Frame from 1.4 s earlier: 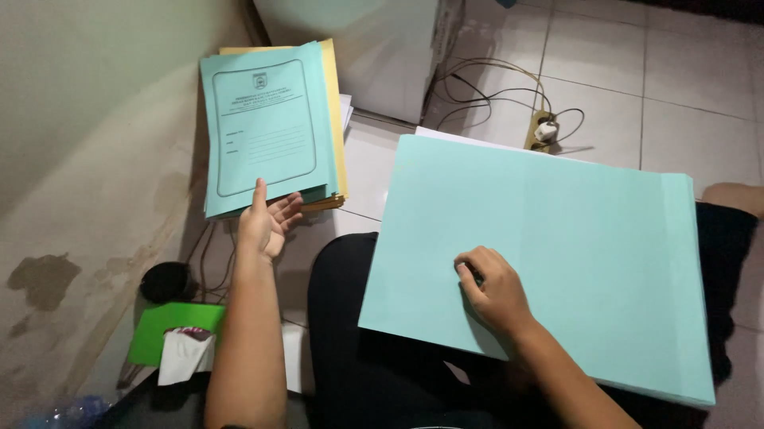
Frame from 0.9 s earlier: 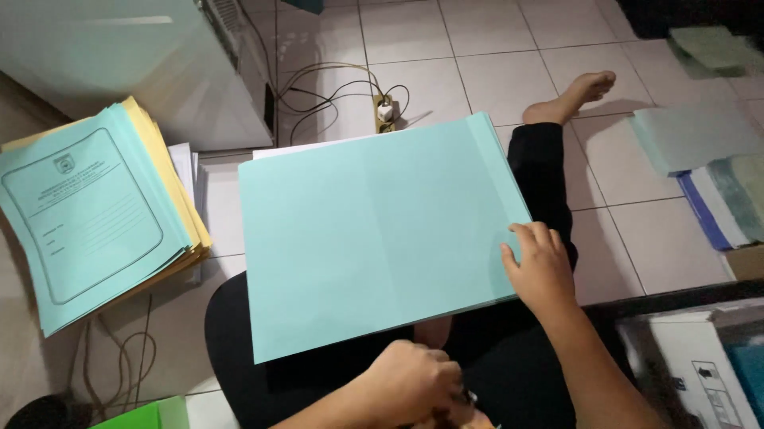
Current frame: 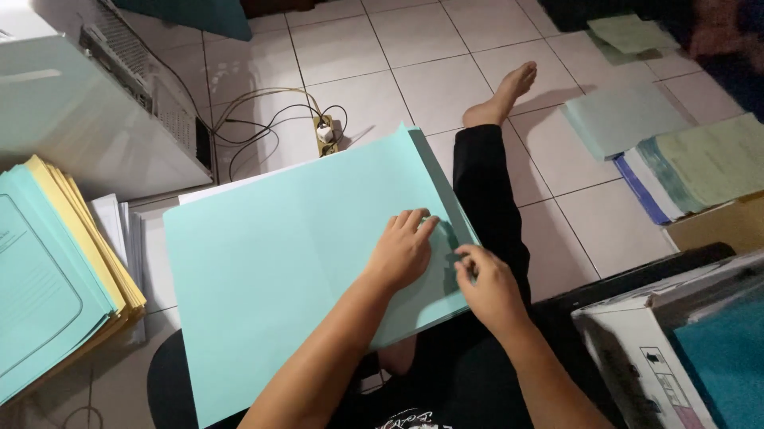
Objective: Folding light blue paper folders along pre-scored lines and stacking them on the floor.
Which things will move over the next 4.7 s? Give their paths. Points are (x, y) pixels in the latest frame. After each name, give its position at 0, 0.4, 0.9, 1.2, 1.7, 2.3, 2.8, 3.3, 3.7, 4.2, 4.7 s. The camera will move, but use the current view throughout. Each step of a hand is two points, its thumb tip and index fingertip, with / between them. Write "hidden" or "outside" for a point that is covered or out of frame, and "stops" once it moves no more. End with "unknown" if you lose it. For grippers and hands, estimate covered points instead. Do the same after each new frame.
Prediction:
light blue paper folder sheet: (316, 272) (317, 273) (319, 265) (322, 261) (324, 265) (330, 257) (314, 258) (318, 256) (328, 258) (324, 264) (318, 275)
left hand: (422, 240)/(437, 221) (426, 243)/(444, 223) (420, 219)/(416, 190) (419, 216)/(414, 187) (417, 212)/(413, 184) (414, 208)/(410, 182) (434, 217)/(430, 183) (412, 179)/(402, 153) (403, 212)/(404, 184) (404, 214)/(404, 187) (418, 373)/(434, 348)
right hand: (458, 266)/(462, 253) (463, 265)/(462, 252) (448, 248)/(439, 219) (442, 217)/(431, 192) (455, 225)/(436, 200) (429, 164)/(405, 143) (448, 289)/(455, 250) (454, 273)/(453, 235) (414, 160)/(400, 137) (464, 275)/(461, 244) (487, 275)/(490, 254)

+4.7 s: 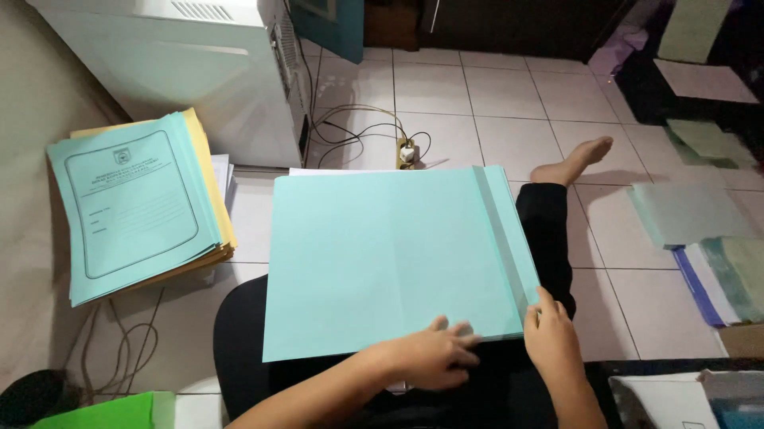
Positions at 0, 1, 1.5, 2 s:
left hand: (458, 376)/(475, 359) (404, 319)/(403, 323) (398, 315)/(396, 319) (385, 278)/(400, 284)
right hand: (534, 311)/(540, 294) (514, 317)/(532, 303) (525, 290)/(522, 283) (476, 299)/(474, 297)

